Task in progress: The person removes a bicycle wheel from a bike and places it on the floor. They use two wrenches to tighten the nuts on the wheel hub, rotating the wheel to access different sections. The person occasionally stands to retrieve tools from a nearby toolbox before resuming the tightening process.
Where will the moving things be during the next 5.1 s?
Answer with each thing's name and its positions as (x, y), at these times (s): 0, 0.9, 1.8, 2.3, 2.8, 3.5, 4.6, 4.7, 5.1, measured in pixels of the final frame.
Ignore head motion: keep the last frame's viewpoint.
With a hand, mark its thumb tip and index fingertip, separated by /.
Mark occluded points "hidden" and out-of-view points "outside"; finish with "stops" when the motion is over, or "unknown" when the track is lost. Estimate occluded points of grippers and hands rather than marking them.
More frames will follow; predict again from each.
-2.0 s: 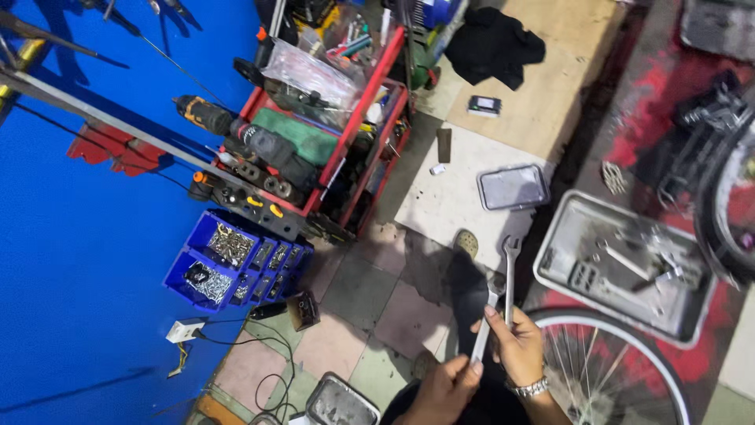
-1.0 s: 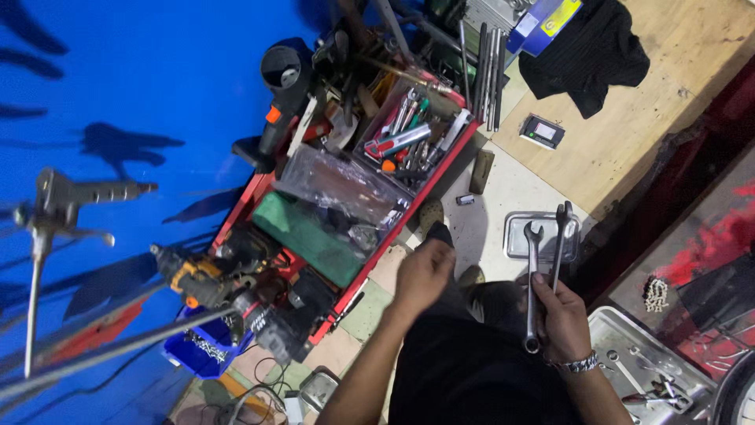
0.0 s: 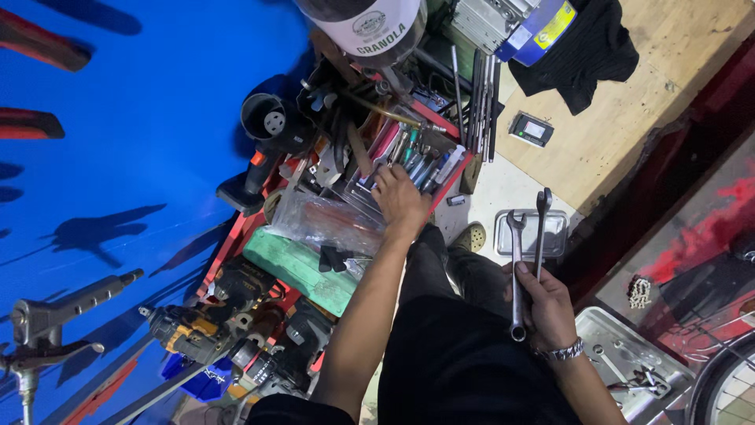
long silver combination wrench: (517, 276) (417, 212) (526, 379) outside (569, 399) (599, 370) outside outside outside
second silver combination wrench: (540, 238) (429, 181) outside outside outside outside stops
short double open-ended wrench: hidden (385, 187) (511, 379) outside hidden hidden (542, 409) (545, 410) (557, 413)
bunch of hand tools with red utility knife: (415, 172) (393, 189) (393, 189) hidden hidden hidden hidden hidden hidden
left hand: (427, 196)/(395, 168) (375, 211)/(375, 206) (481, 405)/(503, 404) outside (568, 406)/(557, 402) (574, 372)/(573, 369) (536, 417)/(535, 414) (540, 417)/(539, 414) (553, 419)/(552, 415)
right hand: (524, 266)/(506, 272) (418, 205)/(411, 206) (530, 387)/(526, 372) outside (550, 391)/(557, 389) (572, 375)/(577, 374) outside outside outside

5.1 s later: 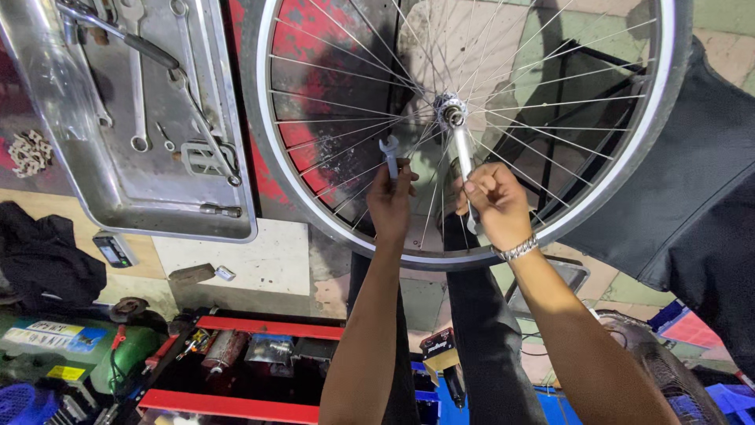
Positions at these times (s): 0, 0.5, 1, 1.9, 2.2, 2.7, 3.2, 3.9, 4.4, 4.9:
long silver combination wrench: (465, 169) (460, 171) (447, 170) (479, 163) (458, 175) (515, 151) (508, 144) (494, 134) stops
short double open-ended wrench: (392, 163) (392, 165) (389, 165) (386, 166) (400, 162) (449, 133) (453, 128) (463, 122) (435, 118) (447, 117)
left hand: (406, 168)/(407, 162) (406, 171)/(407, 164) (405, 172)/(405, 165) (402, 174)/(407, 167) (410, 173)/(419, 169) (448, 141)/(451, 158) (455, 131)/(465, 153) (454, 114)/(481, 118) (435, 122)/(434, 152) (447, 127)/(456, 161)
right hand: (467, 185)/(472, 180) (461, 180)/(465, 176) (445, 184)/(450, 178) (487, 185)/(486, 177) (451, 194)/(461, 186) (507, 169)/(513, 152) (503, 157)/(504, 149) (493, 157)/(495, 143) (497, 152)/(497, 141) (499, 149)/(498, 139)

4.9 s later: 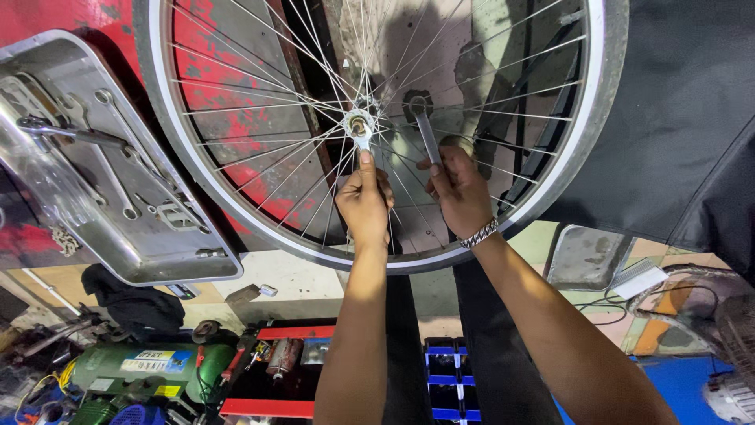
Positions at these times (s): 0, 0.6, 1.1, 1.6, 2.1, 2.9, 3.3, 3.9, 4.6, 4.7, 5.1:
long silver combination wrench: (432, 150) (434, 153) (448, 156) (436, 159) (423, 144) (477, 139) outside outside outside outside outside
short double open-ended wrench: (363, 144) (364, 149) (373, 149) (363, 151) (352, 140) (407, 133) (96, 380) hidden outside outside outside
left hand: (363, 154)/(383, 185) (364, 157)/(381, 180) (374, 161)/(391, 184) (366, 166)/(384, 187) (357, 155)/(376, 173) (408, 155)/(417, 168) outside/(166, 413) unknown
right hand: (433, 167)/(432, 156) (434, 171)/(434, 159) (444, 171)/(444, 165) (436, 177)/(439, 163) (427, 160)/(425, 149) (469, 162)/(478, 136) (481, 412)/outside unknown

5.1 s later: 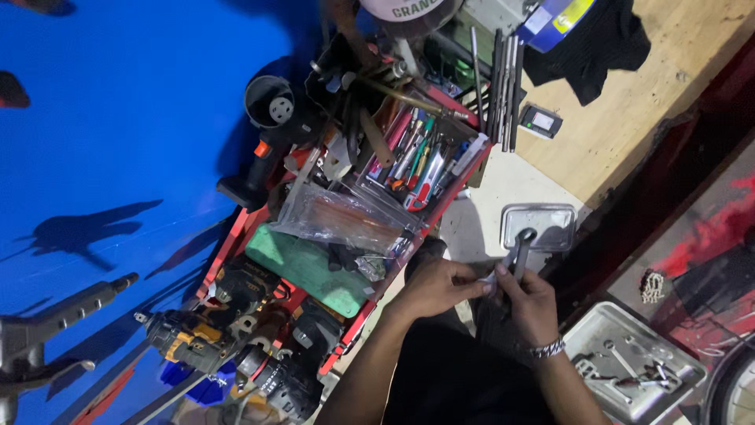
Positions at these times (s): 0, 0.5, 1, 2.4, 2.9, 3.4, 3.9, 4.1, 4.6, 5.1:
long silver combination wrench: (518, 266) (511, 254) (513, 251) (484, 229) (484, 221) (504, 231) (507, 233) (506, 239) (513, 241) (516, 244)
short double open-ended wrench: (500, 272) (496, 261) (498, 258) (473, 247) hidden hidden hidden hidden hidden hidden
bunch of hand tools with red utility knife: (426, 177) (427, 170) (411, 164) (417, 231) (476, 243) (500, 269) (503, 273) (502, 278) (507, 281) (507, 284)
left hand: (487, 290)/(474, 287) (433, 195)/(396, 151) (418, 181)/(398, 160) (439, 258)/(434, 230) (475, 281)/(457, 245) (414, 204)/(403, 203) (406, 155)/(394, 132) (396, 157)/(395, 138) (411, 157)/(411, 132) (413, 153)/(412, 153)
right hand: (501, 270)/(494, 275) (496, 263)/(489, 263) (499, 260)/(492, 263) (468, 244)/(462, 234) (481, 246)/(467, 233) (496, 248)/(488, 241) (498, 251)/(490, 245) (498, 251)/(489, 246) (505, 257)/(496, 252) (509, 259)/(500, 254)

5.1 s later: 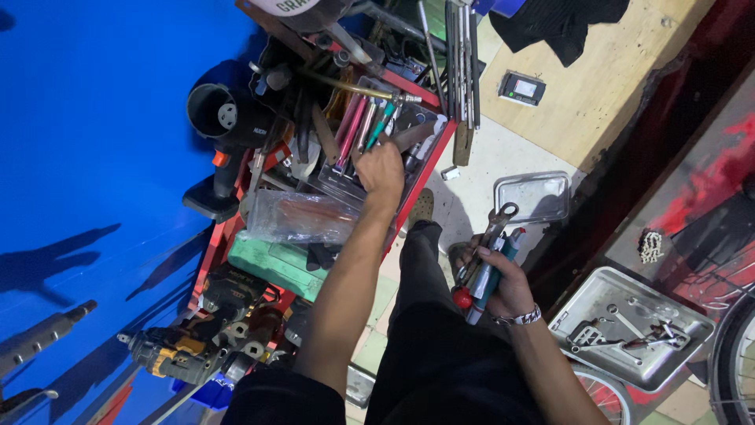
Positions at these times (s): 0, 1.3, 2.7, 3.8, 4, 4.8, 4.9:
long silver combination wrench: (490, 236) (390, 149) hidden outside outside (631, 408) (629, 375)
small flat open-ended wrench: hidden (328, 199) hidden outside outside (631, 412) (633, 402)
bunch of hand tools with red utility knife: (486, 276) (389, 156) (389, 156) (389, 156) (389, 156) hidden hidden
left hand: (383, 145)/(382, 146) (330, 220)/(326, 220) (402, 407)/(395, 392) outside outside (631, 424)/(621, 414) (628, 385)/(620, 373)
right hand: (483, 252)/(475, 247) (382, 158)/(377, 156) (396, 349)/(383, 333) outside outside (641, 411)/(641, 398) (635, 380)/(636, 372)

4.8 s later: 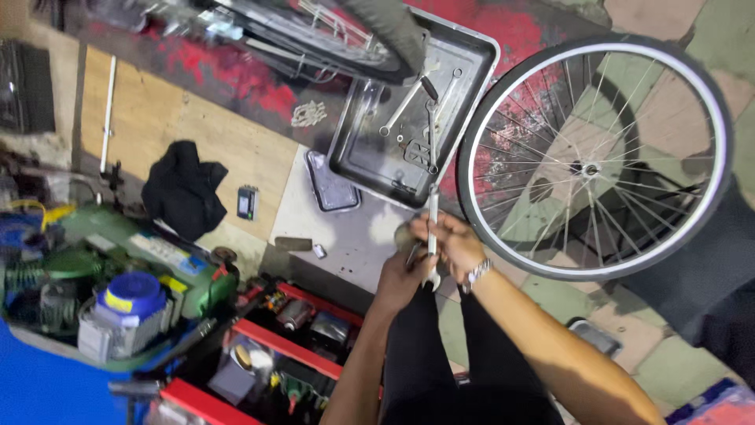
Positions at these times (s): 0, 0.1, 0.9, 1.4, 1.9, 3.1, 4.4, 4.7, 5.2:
long silver combination wrench: (433, 234) (432, 197) hidden hidden (579, 260) (527, 196) (597, 172) stops
small flat open-ended wrench: (414, 254) (412, 242) (401, 172) (397, 142) (563, 259) (481, 206) (515, 198) stops
spoked bicycle wheel: (586, 170) (586, 170) (586, 170) (586, 170) (586, 170) (586, 170) (531, 180) stops
left hand: (430, 258)/(427, 258) (432, 210)/(425, 213) (400, 117)/(389, 118) (401, 158)/(396, 165) (564, 270)/(558, 270) (496, 218)/(493, 208) (512, 202)/(507, 200) (513, 196)/(505, 196) (513, 195)/(505, 198)
right hand: (433, 224)/(424, 217) (438, 190)/(433, 185) (448, 219)/(445, 217) (452, 224)/(452, 217) (577, 270)/(578, 259) (535, 202)/(533, 192) (594, 179)/(597, 186) stops

